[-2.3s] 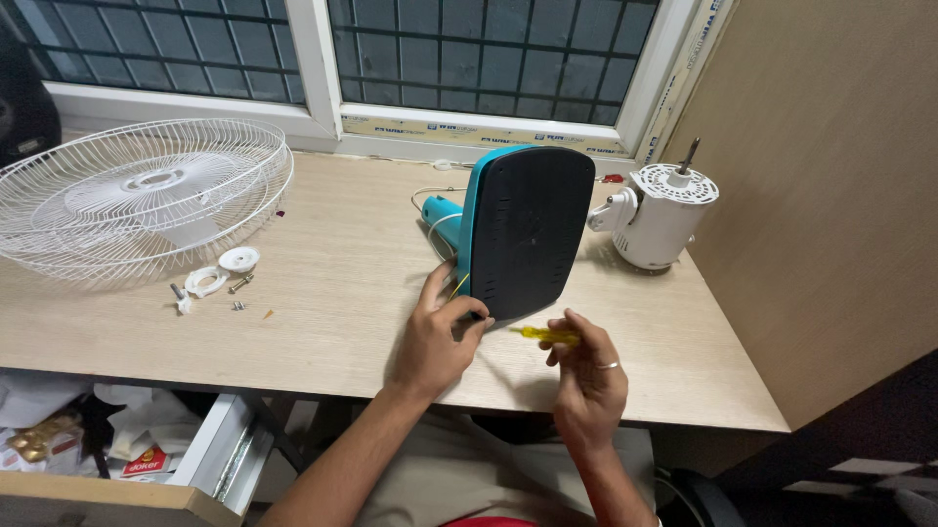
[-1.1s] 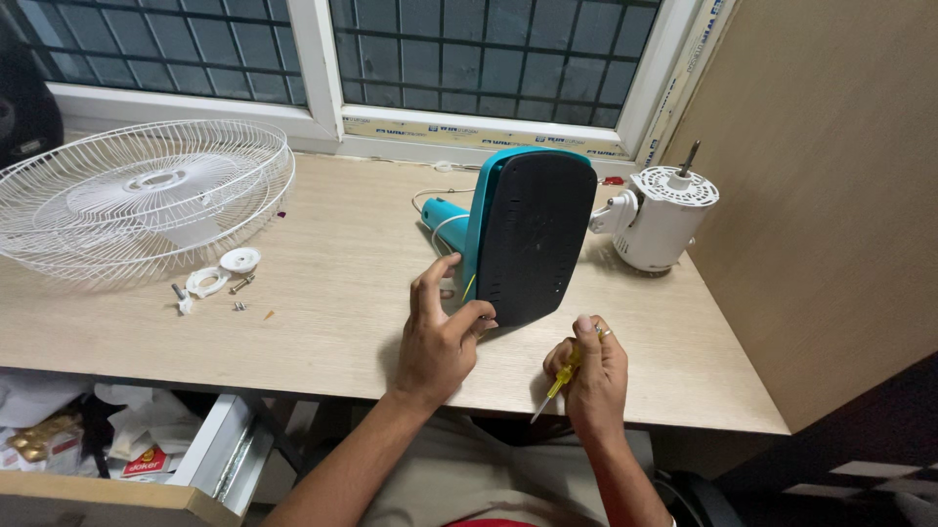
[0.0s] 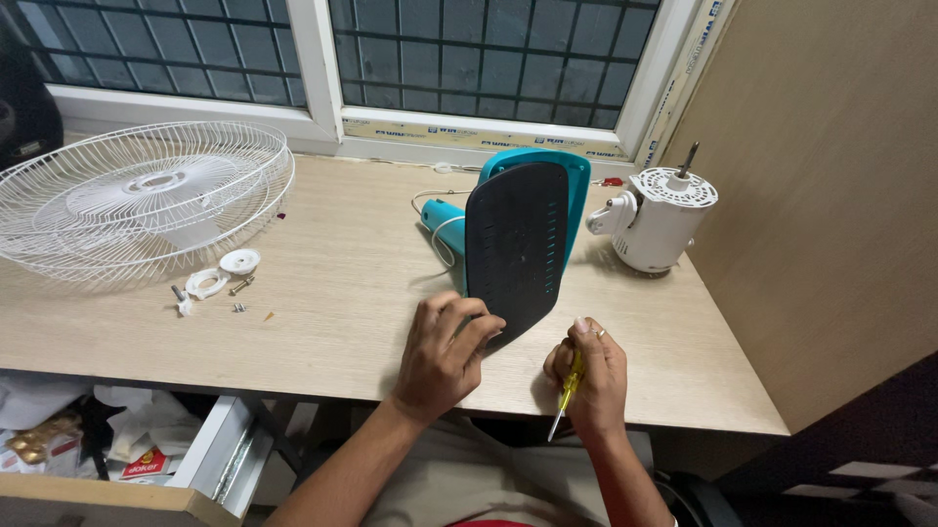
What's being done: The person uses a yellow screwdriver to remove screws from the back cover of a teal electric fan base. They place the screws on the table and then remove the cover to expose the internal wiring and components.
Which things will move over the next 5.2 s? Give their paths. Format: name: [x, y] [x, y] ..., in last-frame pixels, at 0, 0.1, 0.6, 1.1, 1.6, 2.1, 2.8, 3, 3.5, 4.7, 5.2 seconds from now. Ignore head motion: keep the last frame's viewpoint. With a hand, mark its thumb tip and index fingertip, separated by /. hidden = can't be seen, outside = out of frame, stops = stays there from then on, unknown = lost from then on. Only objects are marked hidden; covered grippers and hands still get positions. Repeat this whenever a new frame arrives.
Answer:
yellow screwdriver: [569, 386] [570, 387] [580, 377] [569, 351] [564, 355] [559, 358] [556, 358] [549, 359] [529, 370] [534, 360] [522, 341]
black base cover: [516, 252] [516, 252] [517, 251] [518, 249] [517, 250] [516, 249] [517, 249] [517, 248] [523, 249] [526, 240] [519, 227]
teal fan base: [491, 198] [491, 198] [491, 198] [491, 198] [491, 198] [491, 198] [491, 198] [491, 198] [491, 198] [464, 225] [458, 217]
small metal screw: hidden hidden [499, 320] [521, 333] [520, 340] [518, 345] hidden hidden hidden hidden hidden
left hand: [486, 332]/[497, 325] [476, 334]/[498, 326] [484, 333]/[503, 327] [507, 349]/[517, 340] [510, 355]/[510, 354] [511, 352]/[511, 349] [506, 356]/[509, 346] [511, 353]/[515, 339] [483, 324]/[487, 310] [494, 333]/[497, 318] [487, 324]/[495, 314]
right hand: [584, 323]/[577, 354] [583, 322]/[575, 351] [583, 315]/[582, 343] [536, 340]/[527, 332] [530, 348]/[523, 344] [522, 351]/[517, 347] [520, 352]/[517, 348] [514, 354]/[513, 345] [491, 369]/[486, 343] [500, 356]/[498, 338] [494, 342]/[490, 329]

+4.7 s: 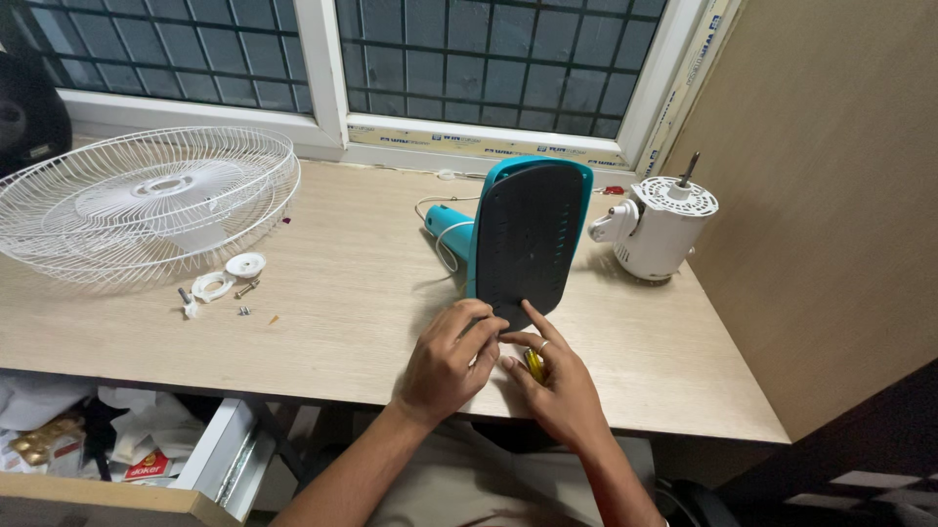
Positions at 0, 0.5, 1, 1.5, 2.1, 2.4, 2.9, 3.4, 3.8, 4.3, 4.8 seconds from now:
yellow screwdriver: [536, 366] [525, 346] [515, 329] [434, 327] [376, 330] [381, 331] [382, 331] [386, 331] [403, 334] [574, 260] [572, 270]
black base cover: [529, 246] [522, 234] [513, 226] [509, 226] [509, 226] [509, 226] [509, 226] [509, 226] [509, 226] [516, 234] [515, 231]
teal fan base: [467, 231] [462, 223] [455, 217] [450, 221] [450, 221] [450, 221] [450, 221] [450, 221] [450, 221] [460, 225] [461, 222]
small metal screw: hidden hidden [478, 310] hidden hidden hidden [237, 311] [242, 318] stops
left hand: [497, 338]/[500, 323] [490, 329]/[498, 320] [477, 313]/[471, 292] [398, 295]/[398, 286] [211, 315]/[202, 307] [232, 319]/[225, 311] [230, 320]/[229, 308] [211, 325]/[200, 299] [346, 295]/[333, 278] [498, 285]/[463, 264] [483, 288]/[465, 279]
right hand: [503, 362]/[501, 344] [497, 347]/[492, 334] [487, 324]/[492, 323] [414, 336]/[416, 316] [362, 337]/[374, 334] [365, 338]/[378, 334] [366, 339]/[378, 336] [368, 340]/[380, 335] [385, 344]/[390, 337] [544, 261]/[564, 252] [544, 265]/[552, 259]

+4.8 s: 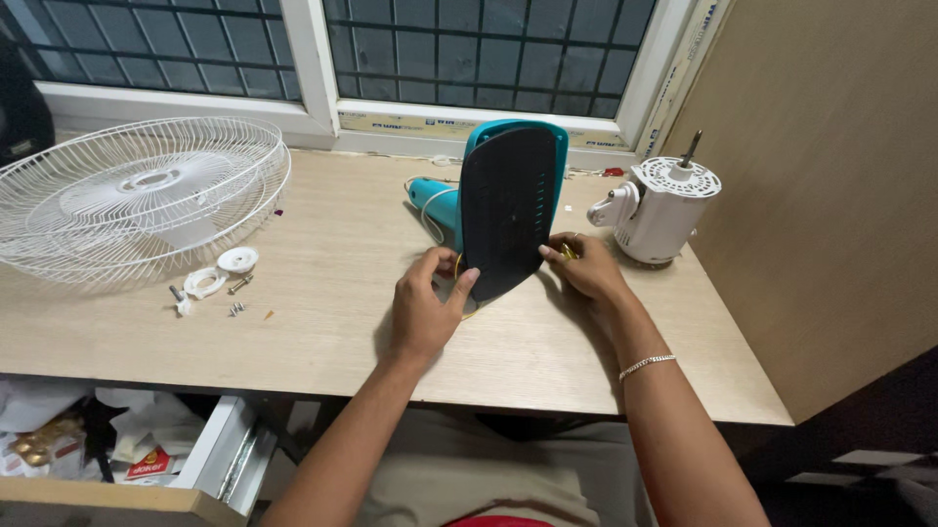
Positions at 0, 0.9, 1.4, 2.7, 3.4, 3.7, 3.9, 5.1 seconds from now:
yellow screwdriver: [567, 252] [540, 261] [540, 262] [526, 258] [544, 268] [540, 252] [531, 256] hidden
black base cover: [509, 214] [474, 205] [478, 206] [445, 206] [472, 201] [477, 199] [477, 195] [536, 218]
teal fan base: [453, 205] [491, 121] [495, 116] [459, 109] [404, 192] stops
left hand: [477, 273]/[458, 264] [425, 251]/[416, 251] [432, 252]/[421, 248] [417, 245]/[385, 240] [488, 282]/[468, 261] [481, 273]/[466, 263] [480, 272]/[462, 260] [499, 292]/[491, 280]
right hand: [539, 248]/[547, 241] [514, 272]/[523, 246] [516, 267]/[524, 246] [508, 256]/[501, 248] [538, 236]/[522, 238] [504, 257]/[516, 209] [487, 302]/[506, 208] [560, 233]/[553, 251]

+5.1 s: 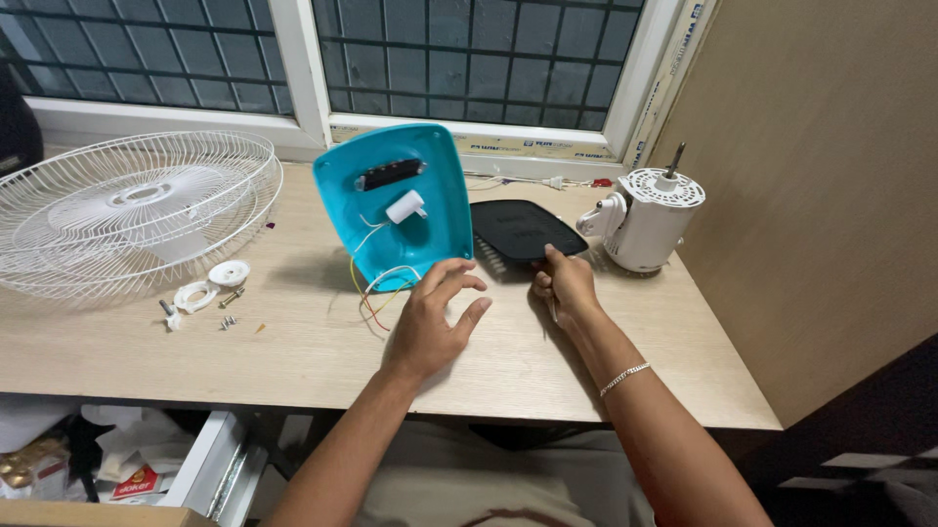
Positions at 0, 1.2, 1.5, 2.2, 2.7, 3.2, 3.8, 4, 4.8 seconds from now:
yellow screwdriver: hidden [547, 283] [541, 278] [527, 278] [517, 259] [475, 275] [465, 293] [458, 297] [480, 273]
black base cover: [525, 230] [553, 225] stops
teal fan base: [396, 206] [396, 206] [416, 209] [416, 209] [421, 210] [421, 207] [423, 206] [427, 207] [413, 210]
left hand: [490, 303]/[482, 291] [395, 268]/[373, 259] [397, 280]/[352, 264] [394, 288]/[366, 268] [388, 265]/[389, 267] [339, 262]/[367, 271] [402, 277]/[395, 278] [412, 290]/[402, 283] [416, 276]/[391, 265]
right hand: [549, 245]/[542, 262] [532, 253]/[528, 260] [520, 259]/[521, 266] [540, 229]/[517, 267] [503, 245]/[503, 266] [473, 287]/[459, 284] [466, 302]/[463, 264] [465, 306]/[456, 267] [475, 285]/[471, 272]

